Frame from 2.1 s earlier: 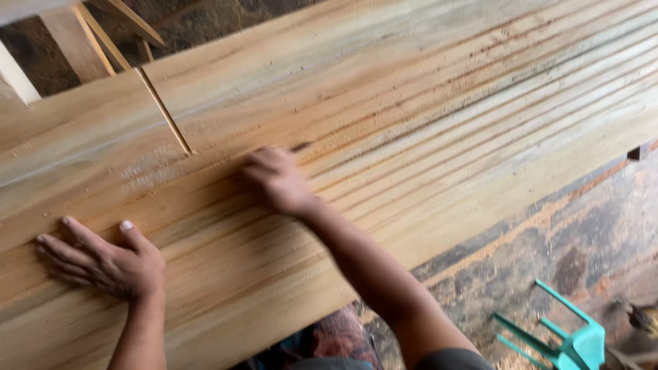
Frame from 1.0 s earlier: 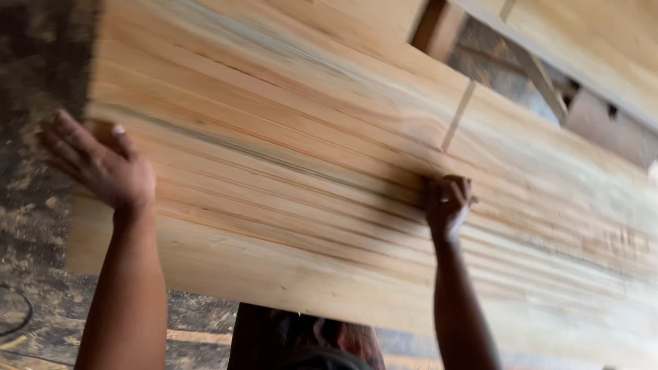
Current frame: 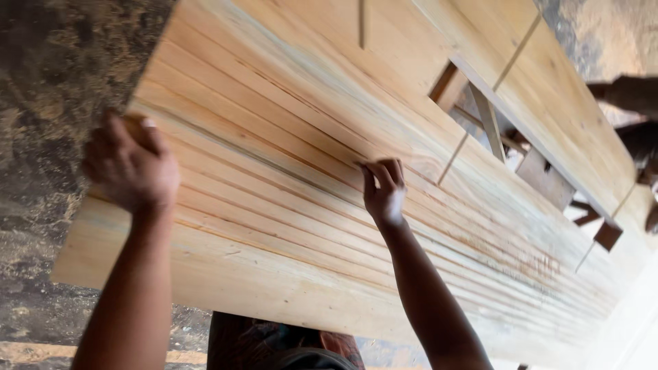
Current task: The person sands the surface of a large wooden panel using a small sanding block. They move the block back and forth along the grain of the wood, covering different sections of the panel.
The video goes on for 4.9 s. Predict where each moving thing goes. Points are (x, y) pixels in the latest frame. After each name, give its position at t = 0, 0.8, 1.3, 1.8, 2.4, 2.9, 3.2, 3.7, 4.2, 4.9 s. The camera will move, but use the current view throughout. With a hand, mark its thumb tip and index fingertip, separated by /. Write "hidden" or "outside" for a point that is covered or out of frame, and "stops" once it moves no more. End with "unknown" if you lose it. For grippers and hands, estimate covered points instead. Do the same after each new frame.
dark reddish-brown sanding block: (385, 175) (249, 104) (274, 117) (300, 122) (289, 111) (313, 122) (258, 86) (344, 144) (398, 170) (314, 122)
left hand: (139, 121)/(110, 114) (139, 127)/(108, 121) (143, 126)/(107, 116) (138, 123)/(109, 117) (135, 121)/(111, 120) (136, 121)/(118, 126) (154, 127)/(137, 132) (154, 132)/(134, 138) (153, 130)/(132, 141) (145, 133)/(131, 142)
right hand: (361, 160)/(361, 159) (207, 84)/(204, 77) (233, 98)/(229, 93) (271, 108)/(269, 103) (258, 98)/(253, 86) (283, 115)/(276, 109) (230, 98)/(222, 76) (315, 142)/(314, 133) (362, 155)/(361, 150) (285, 118)/(285, 111)

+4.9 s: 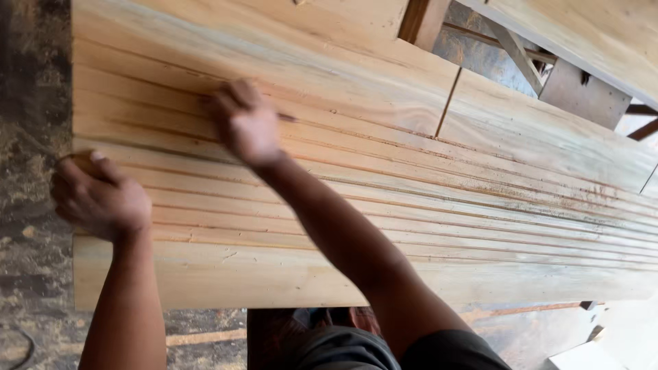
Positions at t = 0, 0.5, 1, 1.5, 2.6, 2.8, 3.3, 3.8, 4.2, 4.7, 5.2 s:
dark reddish-brown sanding block: (267, 112) (310, 142) (303, 136) (425, 169) (462, 190) (504, 201) (489, 194) (469, 189) (539, 204) (542, 204) (554, 204)
left hand: (99, 161)/(92, 172) (96, 156)/(85, 168) (103, 154)/(89, 165) (285, 159)/(243, 139) (409, 174)/(389, 154) (407, 171)/(386, 153) (408, 171)/(385, 149) (403, 170)/(384, 151) (397, 170)/(374, 151) stops
right hand: (235, 115)/(233, 107) (271, 129)/(269, 125) (262, 131)/(256, 125) (393, 174)/(395, 168) (443, 196)/(444, 189) (479, 196)/(482, 188) (472, 191)/(474, 184) (453, 190)/(454, 181) (506, 196)/(510, 191) (509, 195)/(513, 196) (518, 195)/(523, 195)

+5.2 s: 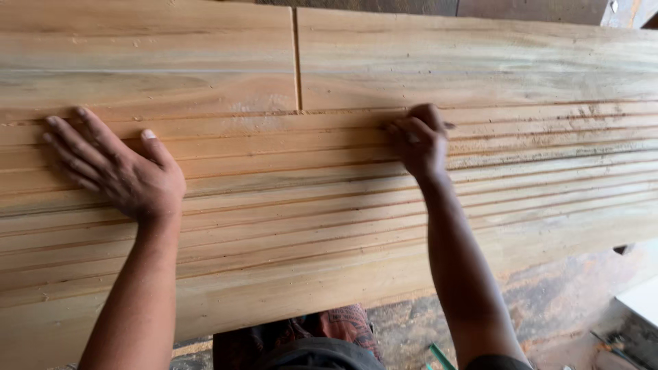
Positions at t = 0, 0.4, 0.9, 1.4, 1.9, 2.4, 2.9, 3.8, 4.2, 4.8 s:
dark reddish-brown sanding block: (434, 126) (333, 133) (304, 127) (362, 135) (377, 147) (380, 147) (242, 116) (123, 161) (157, 124) outside
left hand: (144, 137)/(77, 116) (139, 138)/(70, 111) (135, 136)/(67, 118) (136, 143)/(66, 118) (132, 133)/(58, 110) outside outside outside outside outside
right hand: (379, 125)/(381, 123) (297, 140)/(294, 135) (279, 143)/(274, 132) (319, 138)/(317, 135) (329, 140)/(330, 148) (329, 134)/(324, 134) (203, 127)/(197, 112) (83, 157)/(70, 154) (137, 120)/(126, 120) outside

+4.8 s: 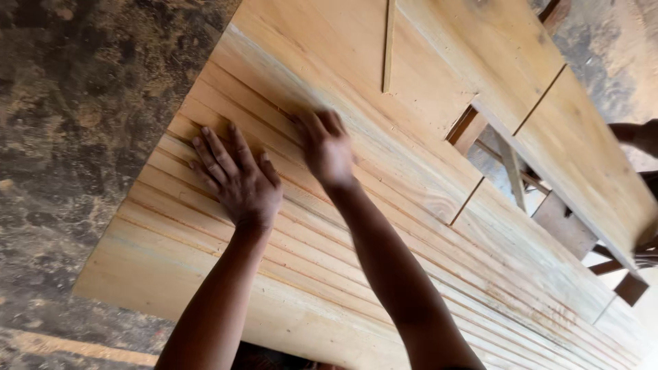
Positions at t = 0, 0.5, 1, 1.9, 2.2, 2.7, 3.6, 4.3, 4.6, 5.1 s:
dark reddish-brown sanding block: (329, 140) (329, 137) (298, 119) (313, 136) (236, 81) (340, 151) (369, 165) (326, 131) (327, 148) (344, 146)
left hand: (265, 155)/(231, 127) (262, 153)/(227, 123) (262, 152)/(228, 124) (252, 149)/(220, 119) (267, 150)/(216, 122) (262, 150)/(227, 122) (261, 153)/(228, 122) (263, 153)/(231, 122) (264, 157)/(232, 127) (269, 153)/(232, 126)
right hand: (307, 130)/(305, 122) (303, 128)/(300, 123) (271, 105)/(264, 95) (280, 116)/(279, 110) (200, 72)/(192, 60) (304, 138)/(304, 129) (337, 143)/(334, 139) (285, 109)/(281, 107) (284, 135)/(281, 114) (307, 139)/(306, 126)

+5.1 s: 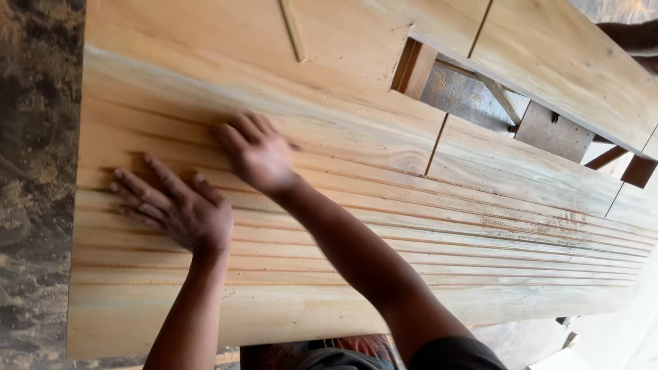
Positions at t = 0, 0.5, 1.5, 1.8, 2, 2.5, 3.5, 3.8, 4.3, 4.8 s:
dark reddish-brown sanding block: (276, 141) (323, 162) (462, 201) (378, 173) (488, 209) (431, 197) (492, 220) (454, 216) (466, 219) (493, 224)
left hand: (194, 172)/(143, 156) (215, 177)/(170, 162) (220, 192)/(181, 179) (212, 189)/(191, 188) (212, 201)/(187, 193) (248, 191)/(221, 196) (497, 221)/(493, 222) (468, 213)/(466, 213) (476, 217)/(473, 218) (497, 224)/(494, 224)
right hand: (232, 145)/(225, 132) (285, 170)/(281, 156) (432, 187)/(439, 187) (358, 183)/(357, 171) (446, 196)/(448, 194) (456, 219)/(475, 209) (484, 258)/(499, 261) stops

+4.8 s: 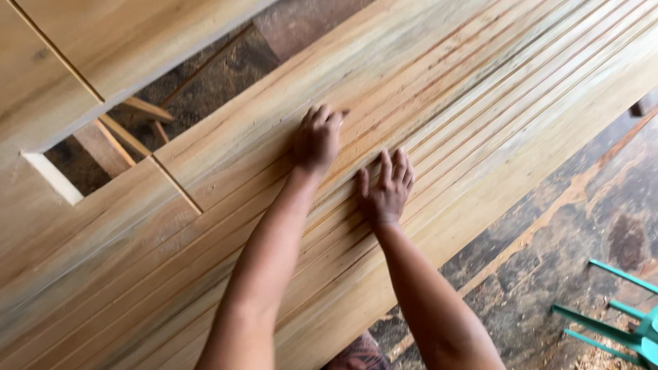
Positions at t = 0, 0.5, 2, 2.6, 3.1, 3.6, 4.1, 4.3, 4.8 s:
dark reddish-brown sanding block: (333, 122) (309, 130) (374, 102) (385, 93) (412, 63) (395, 83) (412, 70) (467, 9) (350, 127)
left hand: (332, 121)/(333, 123) (310, 135)/(313, 136) (380, 99)/(377, 98) (388, 95)/(389, 96) (415, 62)/(416, 61) (398, 79)/(404, 74) (425, 58)/(424, 58) (475, 2)/outside (357, 119)/(360, 116)
right hand: (363, 166)/(386, 148) (361, 170)/(385, 151) (415, 166)/(443, 147) (412, 169)/(439, 150) (407, 176)/(434, 156) (406, 174)/(435, 152) (407, 174)/(434, 151) (403, 180)/(425, 152) (417, 176)/(443, 153)

